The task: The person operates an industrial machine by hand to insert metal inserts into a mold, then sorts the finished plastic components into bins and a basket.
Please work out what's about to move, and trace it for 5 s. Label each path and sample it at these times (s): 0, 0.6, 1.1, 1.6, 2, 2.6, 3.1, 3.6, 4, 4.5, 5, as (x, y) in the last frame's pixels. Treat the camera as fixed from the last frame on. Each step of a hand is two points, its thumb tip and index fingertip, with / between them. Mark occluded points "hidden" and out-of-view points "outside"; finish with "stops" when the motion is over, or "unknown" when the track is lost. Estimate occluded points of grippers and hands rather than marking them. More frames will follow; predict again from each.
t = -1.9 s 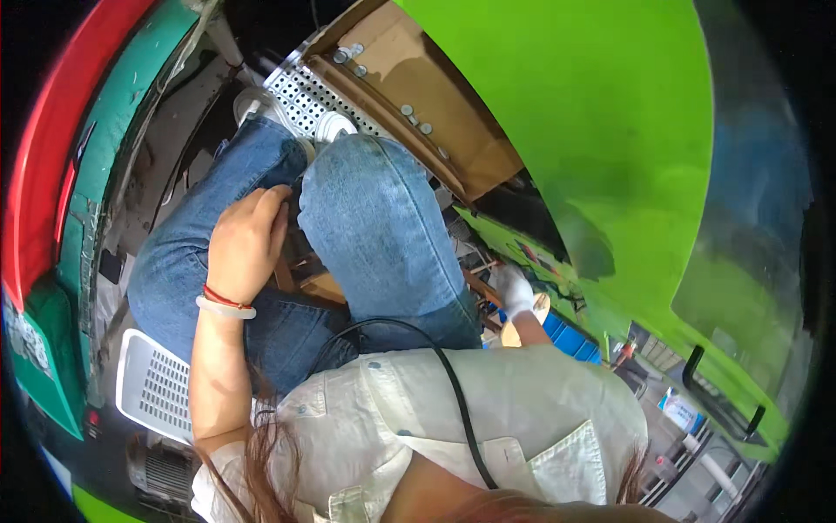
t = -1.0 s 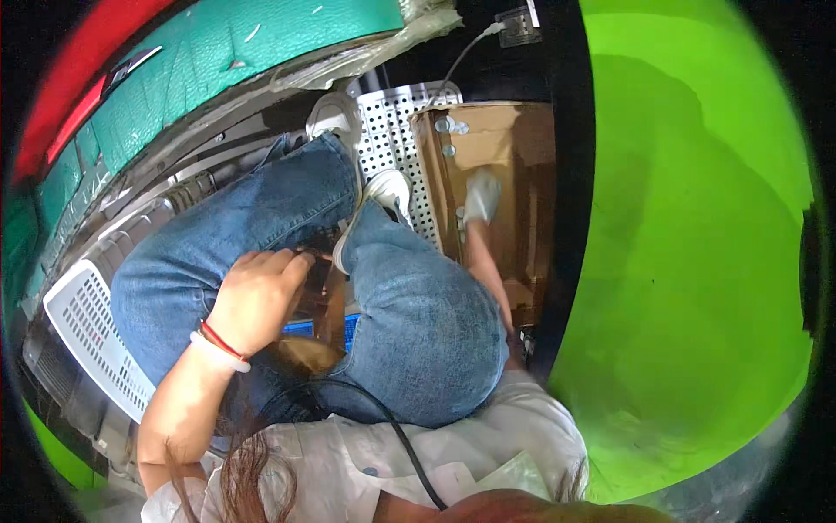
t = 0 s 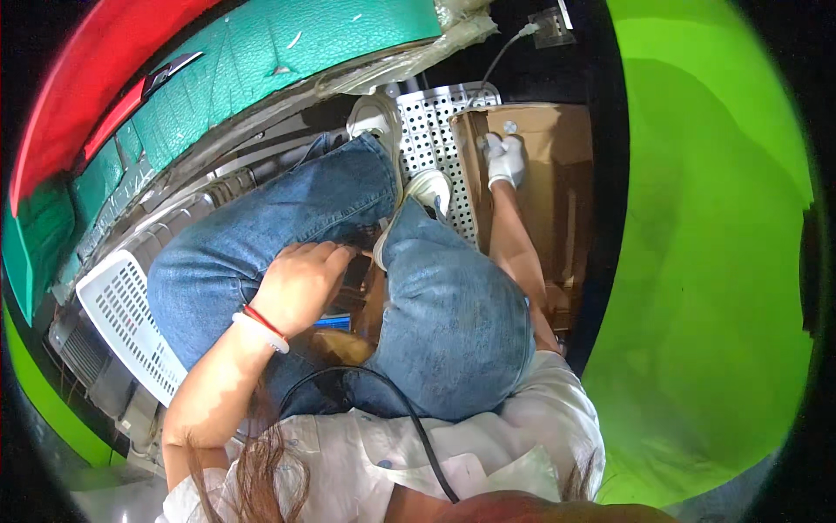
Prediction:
stack of flat gray plastic discs: hidden (456, 413) outside outside outside (215, 458) (170, 426) (214, 352) hidden hidden hidden
left hand: (339, 273)/(345, 258) (315, 390)/(329, 351) (240, 522)/(221, 519) (251, 512)/outside (253, 515)/(233, 521) (185, 431)/(207, 434) (145, 419)/(156, 408) (223, 356)/(212, 349) (264, 383)/(267, 366) (233, 354)/(215, 339) (244, 380)/(233, 358)
right hand: (499, 147)/(504, 142) (495, 444)/(498, 407) outside/(253, 517) outside/(265, 507) outside/(256, 521) (241, 480)/(221, 480) (259, 416)/(241, 402) (294, 395)/(287, 377) (505, 420)/(511, 350) (588, 317)/(580, 280) (599, 318)/(596, 273)

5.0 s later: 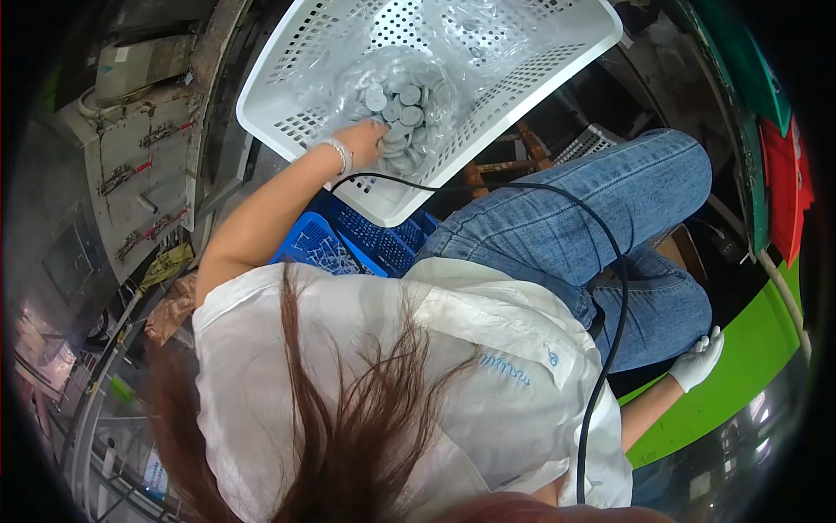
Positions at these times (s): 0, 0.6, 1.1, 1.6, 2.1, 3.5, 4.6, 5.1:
clear plastic bag of gray discs: (396, 111) (393, 105) (390, 108) (400, 112) (399, 115) (395, 105) (422, 97) (414, 114)
left hand: (376, 156)/(391, 127) (390, 165)/(414, 141) (386, 172)/(412, 157) (379, 109)/(379, 97) (368, 93)/(381, 94) (437, 148)/(433, 120) (489, 91)/(502, 86) (389, 81)/(385, 67)

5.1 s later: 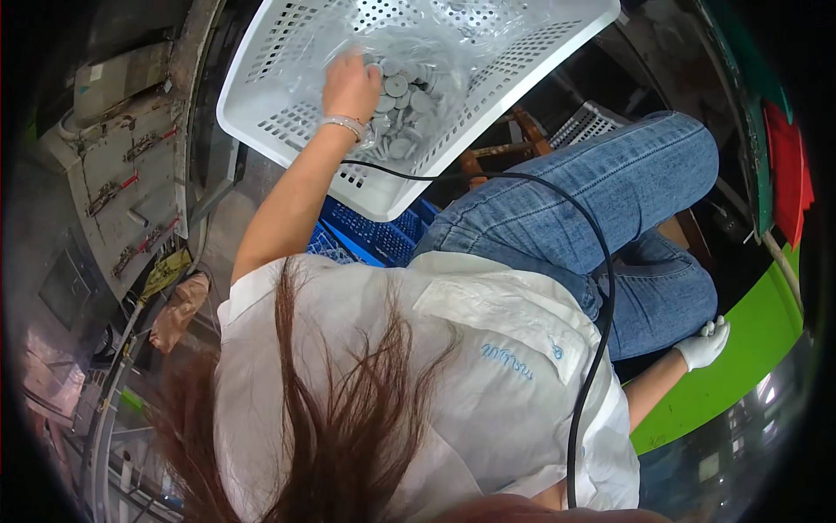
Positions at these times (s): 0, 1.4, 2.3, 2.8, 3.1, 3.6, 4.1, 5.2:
clear plastic bag of gray discs: (402, 102) (391, 105) (383, 100) (379, 96) (381, 92) (382, 105) (391, 104) (396, 101)
left hand: (373, 69)/(368, 54) (349, 98)/(350, 83) (383, 161)/(409, 142) (414, 138)/(428, 126) (419, 134)/(434, 113) (373, 162)/(380, 150) (364, 105)/(340, 94) (377, 97)/(341, 93)

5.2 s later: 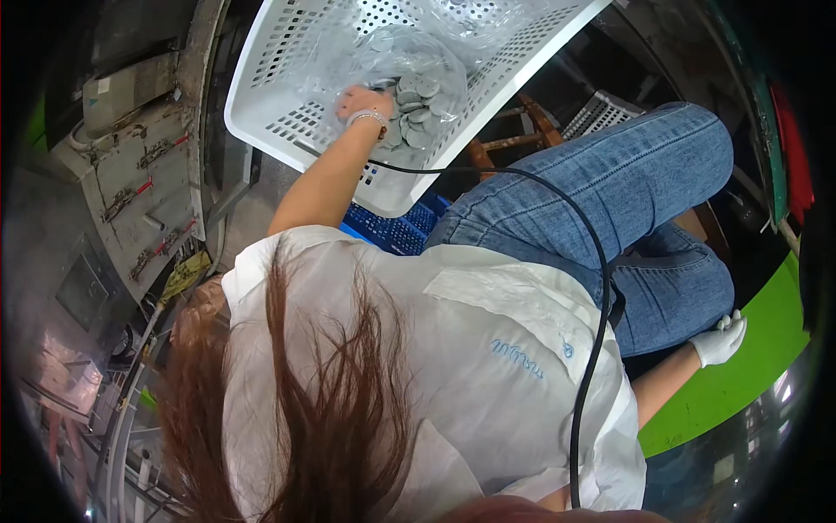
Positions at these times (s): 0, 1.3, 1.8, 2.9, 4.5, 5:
left hand: (385, 94)/(350, 93) (435, 91)/(394, 91) (373, 73)/(354, 56) (437, 113)/(443, 90) (693, 101)/(694, 70) (693, 107)/(699, 80)
right hand: (742, 322)/(744, 313) (744, 318)/(746, 310) (743, 319)/(745, 311) (743, 322)/(746, 312) (632, 233)/(620, 235) (668, 185)/(668, 192)

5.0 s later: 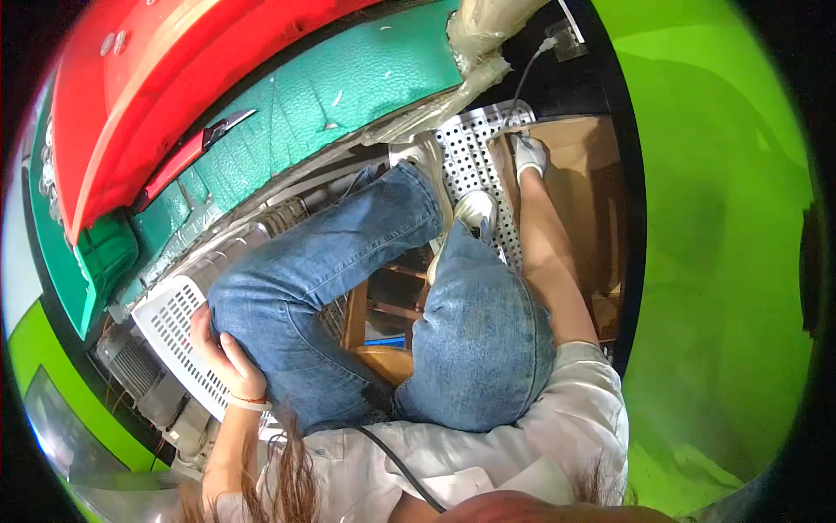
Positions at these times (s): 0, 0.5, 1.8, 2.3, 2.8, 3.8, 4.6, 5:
handful of gray molded wheels: (522, 136) (505, 130) hidden (565, 316) outside outside outside outside
gray molded plastic wheel: hidden hidden hidden hidden (338, 522) outside outside outside
left hand: (223, 336)/(204, 309) (220, 345)/(206, 322) (229, 334)/(216, 311) (223, 336)/(208, 318) outside outside outside outside/(288, 516)
right hand: (512, 135)/(525, 136) (496, 128)/(506, 128) (515, 130)/(514, 133) (581, 280)/(572, 281) outside/(325, 509) outside/(325, 511) outside/(324, 516) outside/(321, 507)

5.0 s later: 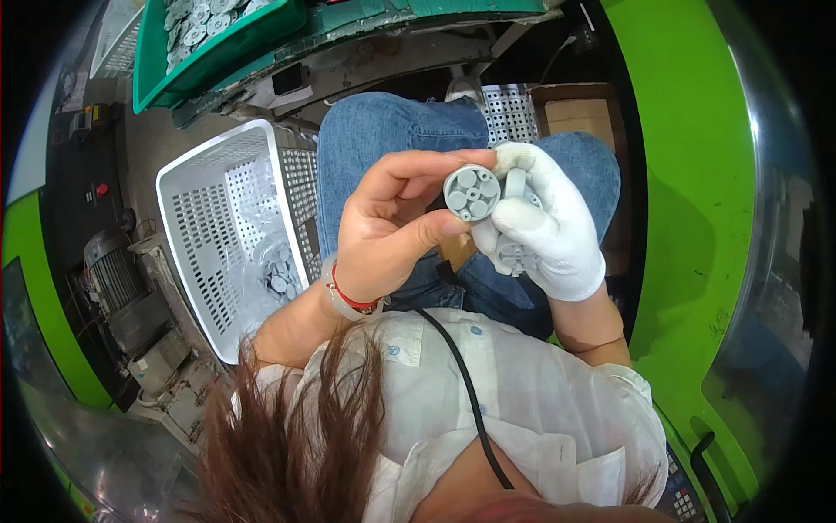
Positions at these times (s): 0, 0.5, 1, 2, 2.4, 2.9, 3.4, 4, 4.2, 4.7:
handful of gray molded wheels: (519, 212) (484, 67) hidden hidden hidden hidden hidden hidden hidden hidden
gray molded plastic wheel: (472, 192) (364, 123) (336, 108) (291, 128) (332, 161) (306, 195) (277, 213) (290, 209) (292, 208) (305, 211)
red utility knife: outside outside outside (417, 12) (440, 100) (452, 140) (378, 213) stops
left hand: (461, 234)/(454, 160) (371, 142)/(358, 115) (347, 121)/(332, 101) (298, 149)/(280, 116) (326, 192)/(317, 134) (305, 235)/(288, 160) (271, 252)/(262, 169) (294, 253)/(269, 169) (301, 248)/(276, 176) (302, 244)/(298, 178)
right hand: (495, 206)/(483, 169) (489, 22)/(464, 18) unknown

